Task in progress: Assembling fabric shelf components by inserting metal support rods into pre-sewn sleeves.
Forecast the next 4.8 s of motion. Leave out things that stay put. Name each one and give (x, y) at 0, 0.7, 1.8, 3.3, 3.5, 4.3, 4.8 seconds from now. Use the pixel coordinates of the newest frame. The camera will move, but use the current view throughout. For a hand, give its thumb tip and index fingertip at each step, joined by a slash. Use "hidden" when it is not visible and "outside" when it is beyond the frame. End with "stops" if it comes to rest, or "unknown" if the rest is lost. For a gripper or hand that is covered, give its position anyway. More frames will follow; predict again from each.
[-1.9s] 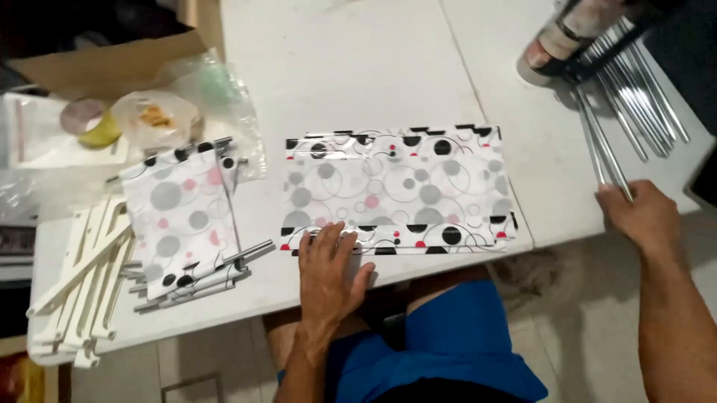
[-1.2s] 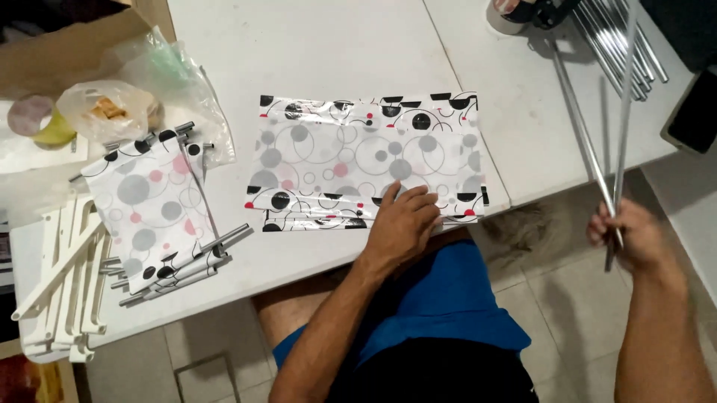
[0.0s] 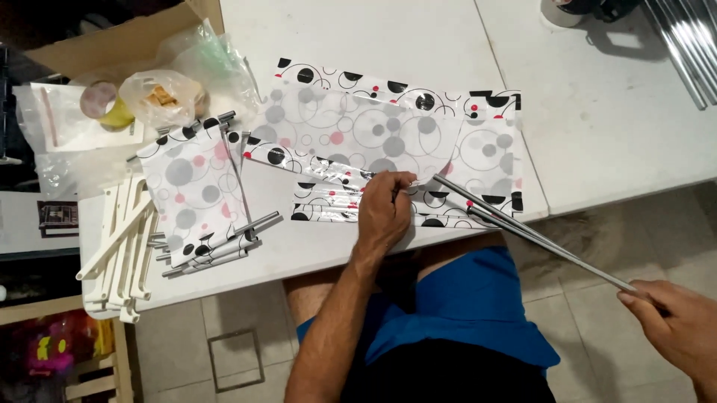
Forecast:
metal rod: (532, 235) (531, 242) (542, 242) (541, 246) (541, 247) stops
metal rod: (549, 249) (548, 255) (559, 257) (555, 260) stops
left hand: (400, 193)/(409, 186) (413, 192)/(416, 184) (423, 194)/(424, 189) stops
right hand: (629, 293)/(626, 299) (624, 299)/(624, 301) (643, 298)/(659, 318) (636, 305)/(639, 309) (635, 305)/(638, 313) (632, 307)/(637, 320) (628, 308)/(627, 314)

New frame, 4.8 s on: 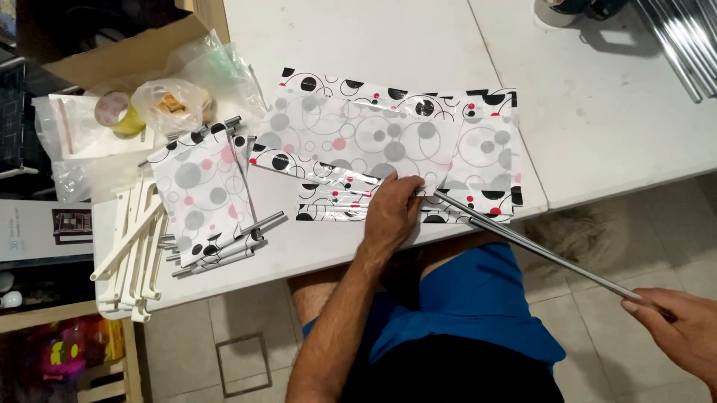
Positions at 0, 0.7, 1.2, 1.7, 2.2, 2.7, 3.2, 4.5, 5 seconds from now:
circle-patterned fabric sheet: (358, 135) (360, 138) (359, 147) (401, 158) (411, 149) (426, 160) (386, 146) (398, 140) (400, 139)
metal rod: (538, 246) (538, 251) (540, 243) (541, 236) (508, 229) (419, 195) hidden hidden hidden
metal rod: (555, 259) (561, 262) (543, 251) (526, 240) (518, 228) (458, 174) (527, 146) (578, 210) (581, 199)
left hand: (420, 195)/(422, 183) (427, 200)/(430, 203) (445, 214)/(437, 204) (484, 236)/(469, 225) (441, 206)/(445, 203) (480, 242)/(486, 224) (428, 238)/(433, 219) (482, 152)/(492, 152) (482, 155)/(505, 144)
right hand: (630, 299)/(630, 306) (644, 294)/(657, 310) unknown

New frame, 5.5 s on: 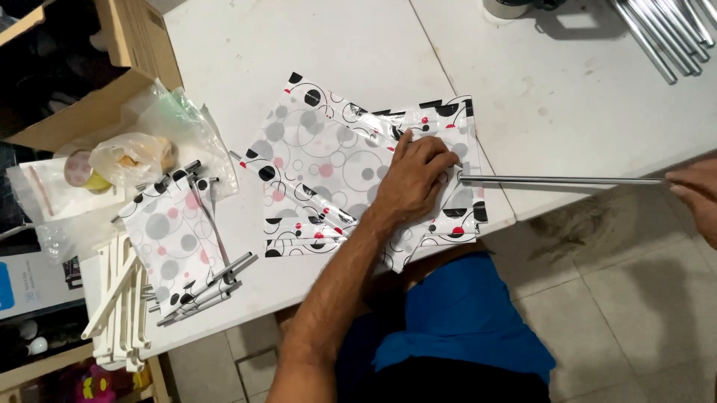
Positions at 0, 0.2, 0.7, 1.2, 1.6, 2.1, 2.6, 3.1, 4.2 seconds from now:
circle-patterned fabric sheet: (350, 168) (349, 168) (347, 168) (347, 168) (346, 170) (354, 178) (369, 192) (392, 194) (332, 86)
metal rod: (569, 180) (567, 178) (568, 173) (567, 163) (566, 168) (563, 217) (523, 222) (525, 210) hidden
left hand: (439, 173)/(456, 162) (436, 175)/(455, 163) (437, 174)/(454, 164) (435, 174)/(452, 165) (443, 173)/(450, 167) (469, 175)/(461, 178) (492, 207)/(487, 203) (518, 214)/(527, 205) (347, 253)/(329, 230)
right hand: (671, 185)/(669, 175) (669, 179)/(666, 170) (671, 172)/(669, 163) (672, 154)/(666, 144) (676, 170)/(669, 158) (647, 264)/(647, 244) (540, 252)/(538, 218) (541, 208)/(532, 181) (398, 35)/(395, 17)

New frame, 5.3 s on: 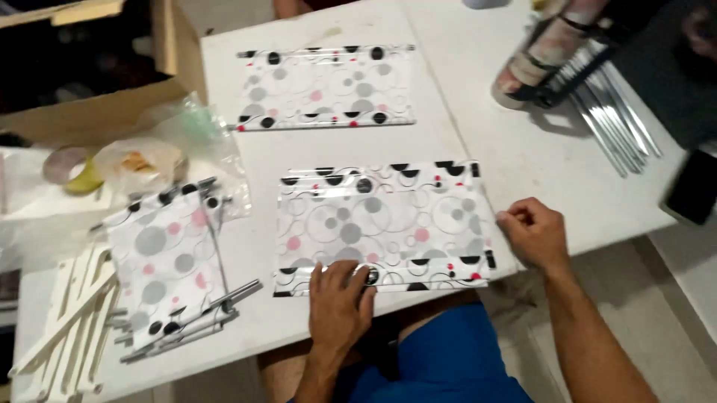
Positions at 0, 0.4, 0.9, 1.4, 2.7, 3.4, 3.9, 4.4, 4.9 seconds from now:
metal rod: hidden hidden hidden hidden hidden hidden hidden (573, 147) (564, 259)
metal rod: hidden hidden hidden hidden hidden hidden hidden (583, 146) (573, 250)
left hand: (371, 289)/(367, 270) (371, 289)/(369, 270) (371, 290)/(367, 271) (371, 289)/(366, 271) (369, 293)/(363, 274) (368, 291)/(363, 273) (359, 288)/(367, 276) (357, 291)/(364, 276) (359, 278)/(373, 259)
right hand: (502, 215)/(507, 216) (496, 219)/(502, 223) (496, 218)/(502, 222) (495, 218)/(502, 221) (494, 217)/(500, 222) (496, 216)/(501, 220) (591, 158)/(597, 164) (588, 189)/(593, 187) (575, 342)/(567, 345)

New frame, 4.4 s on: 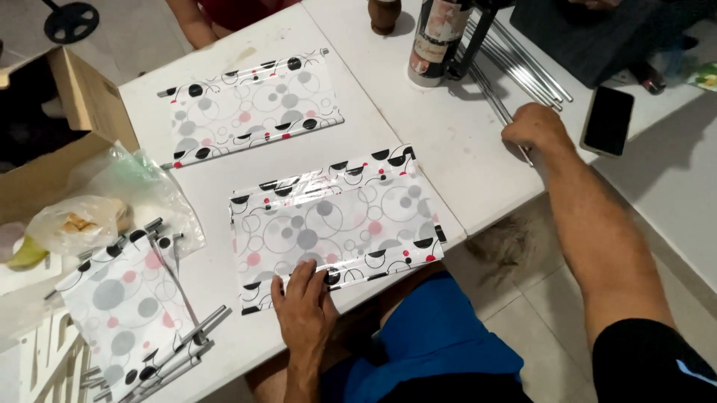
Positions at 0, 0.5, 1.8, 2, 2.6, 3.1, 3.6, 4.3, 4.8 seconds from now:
circle-patterned fabric sheet: (334, 227) (321, 219) (314, 222) (313, 223) (310, 222) (336, 221) (330, 221) (347, 222) (329, 224)
metal rod: (491, 103) (506, 209) (476, 280) (472, 279) (463, 272) (506, 284) (451, 264) (342, 271) hidden
metal rod: (499, 101) (511, 198) (474, 259) (469, 256) (441, 257) (339, 233) (414, 221) (366, 214) (495, 185)
left hand: (322, 288)/(324, 272) (319, 275)/(325, 254) (388, 273)/(381, 260) (386, 272)/(378, 261) (387, 274)/(380, 263) (417, 276)/(410, 271) (414, 267)/(407, 266) (423, 282)/(420, 277) (417, 208)/(421, 197)
right hand: (512, 138)/(518, 135) (531, 281)/(525, 286) (544, 303)/(544, 296) (538, 299)/(538, 291) (526, 287)/(529, 274) (427, 276)/(424, 268) (492, 269)/(493, 261) (443, 279)/(438, 271) (558, 253)/(553, 232)

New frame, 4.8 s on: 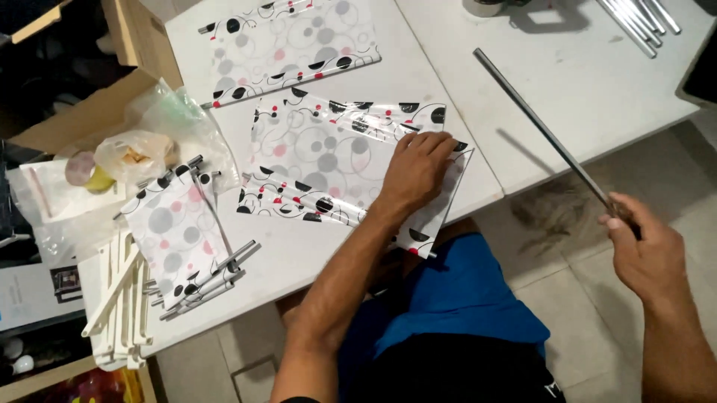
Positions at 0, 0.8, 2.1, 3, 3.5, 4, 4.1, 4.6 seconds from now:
circle-patterned fabric sheet: (356, 170) (355, 172) (385, 182) (413, 181) (385, 75) (291, 53) (296, 48) (296, 48)
metal rod: (549, 137) (561, 189) (531, 182) hidden hidden hidden hidden hidden
left hand: (448, 157)/(455, 145) (444, 158)/(461, 141) (509, 173)/(505, 172) (426, 201)/(422, 181) (339, 233)/(324, 218) (333, 234)/(319, 223) (333, 234)/(317, 223) (157, 189)/(151, 178)
right hand: (614, 220)/(613, 196) (654, 213)/(646, 206) (535, 200)/(530, 166) (491, 184)/(495, 154) (458, 22)/(451, 15) outside (313, 23)/outside (491, 162)/(500, 135)

